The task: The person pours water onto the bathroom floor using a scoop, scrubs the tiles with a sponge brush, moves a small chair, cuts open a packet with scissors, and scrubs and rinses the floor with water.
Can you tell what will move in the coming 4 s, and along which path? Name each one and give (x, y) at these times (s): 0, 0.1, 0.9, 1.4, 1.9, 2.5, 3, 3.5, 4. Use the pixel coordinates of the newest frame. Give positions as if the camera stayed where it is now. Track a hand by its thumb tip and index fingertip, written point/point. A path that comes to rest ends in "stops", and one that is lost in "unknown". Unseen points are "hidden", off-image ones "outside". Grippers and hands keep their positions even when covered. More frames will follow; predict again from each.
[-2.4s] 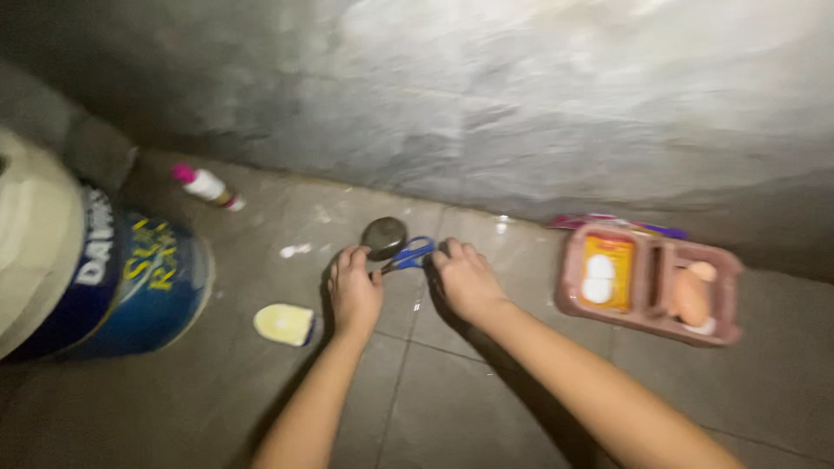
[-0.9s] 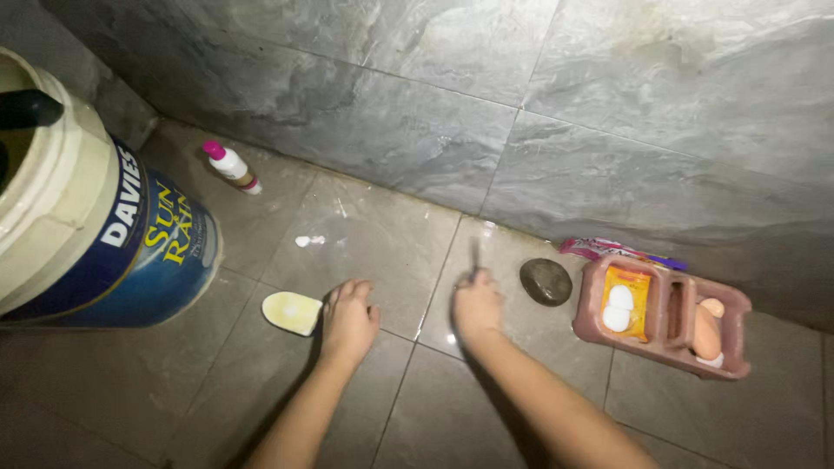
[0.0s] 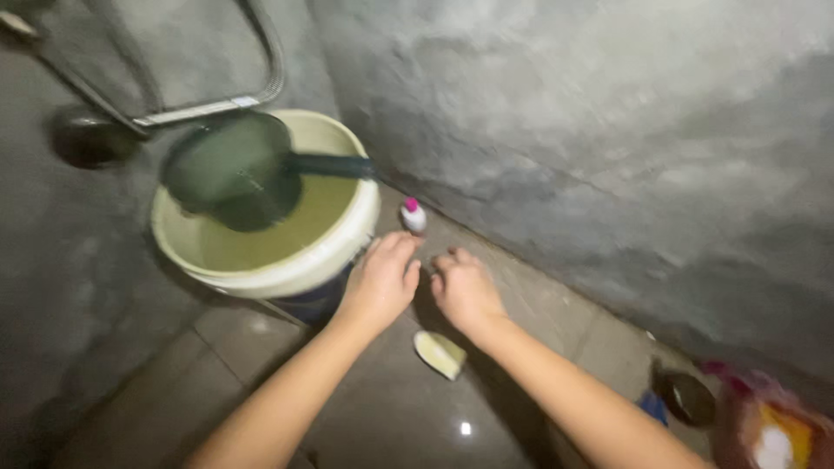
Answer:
pale yellow scrub brush: (440, 353) (440, 353) (440, 353) (440, 353) (440, 353) (439, 346) (437, 340) (484, 270) (465, 260)
dark green water scoop: (235, 169) (235, 169) (260, 169) (311, 81) (485, 243) (414, 320) (347, 380) stops
left hand: (411, 265)/(413, 246) (366, 230)/(363, 216) (319, 296)/(319, 292) (302, 236)/(300, 231) (450, 309)/(440, 307) (379, 356)/(381, 367) (333, 414)/(301, 435) (448, 374)/(441, 355) (454, 402)/(423, 365)
right hand: (436, 279)/(436, 265) (415, 250)/(413, 234) (318, 204)/(333, 201) (354, 139)/(380, 165) (501, 269)/(508, 275) (436, 364)/(439, 364) (452, 357)/(434, 343) (476, 291)/(481, 288) (459, 274)/(455, 271)

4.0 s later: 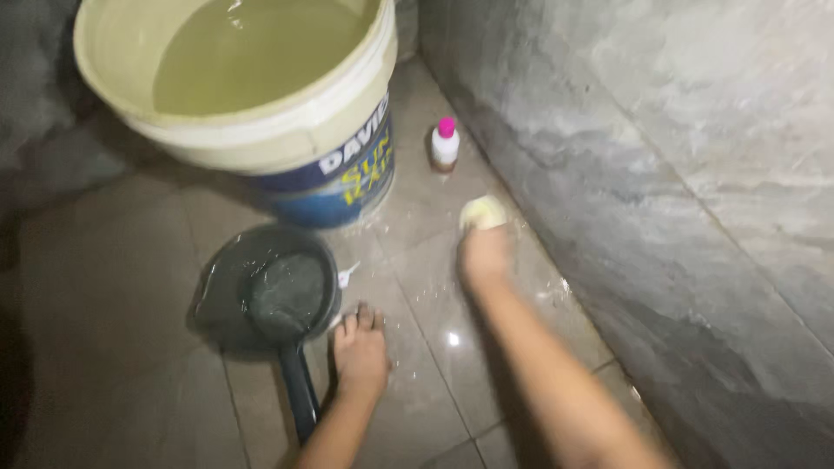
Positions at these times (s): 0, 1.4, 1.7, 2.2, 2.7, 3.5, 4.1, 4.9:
pale yellow scrub brush: (483, 219) (492, 325) (614, 383) (431, 208) (465, 231) (462, 245) stops
white bottle with pink cap: (444, 146) (444, 146) (444, 146) (444, 146) (444, 146) (478, 191) (697, 445) (673, 434)
left hand: (386, 360)/(375, 308) (415, 359)/(409, 288) (418, 351)/(409, 272) (428, 332)/(413, 262) (429, 330)/(414, 261) (428, 334)/(415, 273) (504, 350)/(519, 323) (458, 346)/(459, 310)
right hand: (467, 231)/(467, 226) (483, 345)/(490, 341) (577, 388)/(608, 372) (427, 234)/(435, 216) (450, 241)/(468, 231) (457, 192)/(493, 179) (673, 425)/(727, 453) (631, 384)/(729, 427)

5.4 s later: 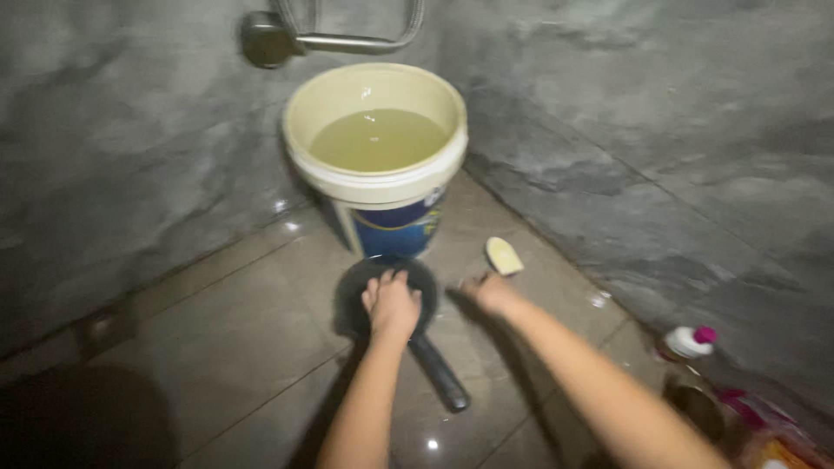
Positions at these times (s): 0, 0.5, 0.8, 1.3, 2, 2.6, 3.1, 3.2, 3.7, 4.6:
pale yellow scrub brush: (503, 257) (503, 257) (503, 257) (503, 257) (503, 257) (503, 257) (503, 257) (503, 257) (502, 252) (335, 393)
dark green water scoop: (386, 298) (407, 296) (492, 259) (517, 228) (550, 255) (561, 278) (570, 282) stops
left hand: (419, 296)/(406, 274) (361, 351)/(350, 333) (417, 338)/(408, 322) (439, 345)/(430, 328) (451, 310)/(442, 297) (470, 309)/(456, 289) (445, 312)/(431, 293) (433, 317)/(417, 297) (397, 351)/(377, 331) (335, 435)/(293, 421)
right hand: (459, 286)/(479, 290) (432, 328)/(440, 341) (511, 298)/(524, 299) (533, 281)/(541, 276) (560, 289)/(577, 298) (597, 318)/(609, 316) (498, 290)/(494, 263) (507, 292)/(503, 271) (483, 264)/(483, 248) (360, 389)/(342, 382)

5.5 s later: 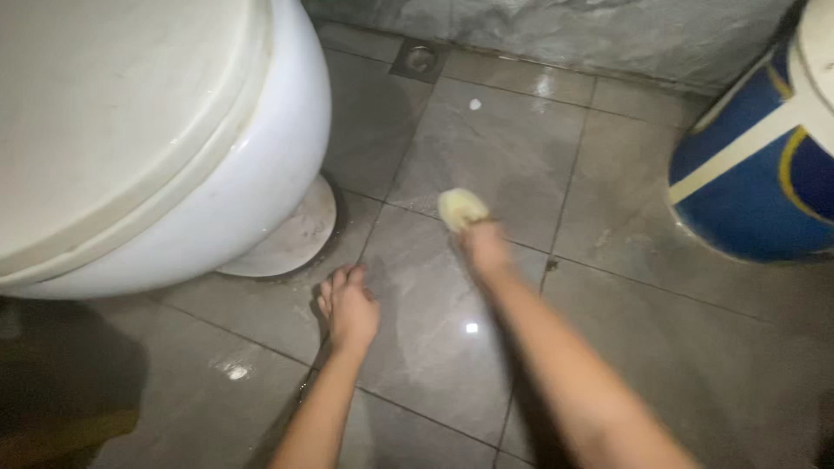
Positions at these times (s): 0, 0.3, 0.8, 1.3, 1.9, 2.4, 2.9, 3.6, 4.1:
pale yellow scrub brush: (463, 212) (565, 244) (656, 293) (700, 139) (616, 148) (613, 150) (613, 120) (625, 101) (473, 78)
left hand: (362, 295)/(361, 269) (435, 308)/(422, 265) (464, 297)/(452, 262) (516, 172)/(514, 110) (470, 194)/(460, 140) (457, 198)/(436, 161) (477, 196)/(454, 156) (485, 190)/(457, 149) (451, 198)/(418, 158)
right hand: (464, 240)/(465, 238) (554, 269)/(562, 264) (640, 300)/(670, 288) (681, 155)/(726, 140) (605, 160)/(631, 138) (579, 155)/(585, 157) (575, 133)/(592, 135) (589, 115)/(609, 113) (462, 102)/(473, 97)

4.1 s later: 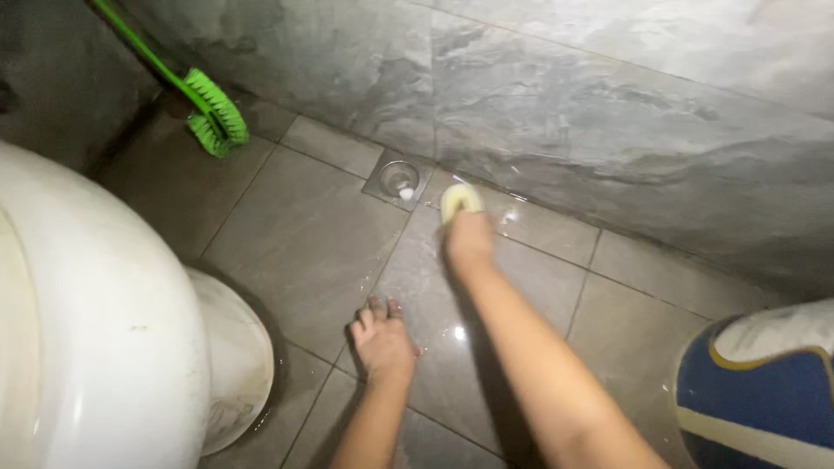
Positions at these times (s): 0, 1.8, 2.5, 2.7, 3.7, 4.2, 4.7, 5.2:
pale yellow scrub brush: (461, 206) (389, 364) (384, 260) (414, 222) (443, 311) (486, 334) (644, 265) (597, 208)
left hand: (420, 353)/(388, 295) (366, 339)/(354, 300) (338, 373)/(330, 335) (341, 370)/(336, 334) (414, 368)/(408, 320) (436, 345)/(442, 296) (456, 311)/(438, 249) (455, 309)/(438, 247)
right hand: (447, 229)/(461, 221) (389, 381)/(393, 364) (391, 280)/(396, 270) (412, 254)/(415, 237) (454, 336)/(459, 304) (496, 349)/(502, 335) (622, 256)/(667, 271) (617, 200)/(597, 197)

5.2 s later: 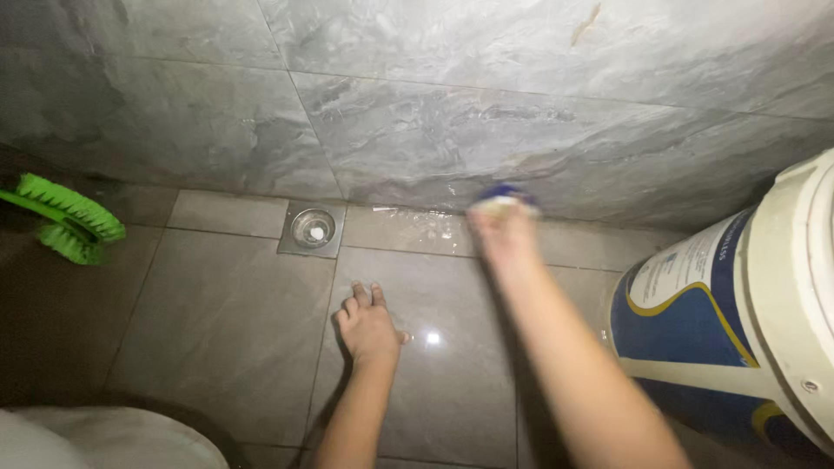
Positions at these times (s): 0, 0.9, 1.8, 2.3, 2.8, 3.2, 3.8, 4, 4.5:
pale yellow scrub brush: (503, 205) (481, 166) (500, 239) (437, 239) (496, 218) (437, 226) (442, 312) (512, 313) (543, 352)
left hand: (407, 338)/(372, 284) (406, 337)/(371, 281) (407, 337)/(371, 281) (408, 335)/(371, 280) (406, 333)/(370, 280) (404, 331)/(372, 282) (403, 334)/(370, 280) (393, 317)/(378, 278) (646, 271)/(638, 235)
right hand: (517, 193)/(500, 195) (512, 149)/(491, 153) (489, 260)/(505, 239) (445, 238)/(457, 234) (494, 235)/(495, 220) (434, 242)/(443, 225) (443, 344)/(456, 308) (491, 339)/(516, 297) (741, 348)/(764, 317)

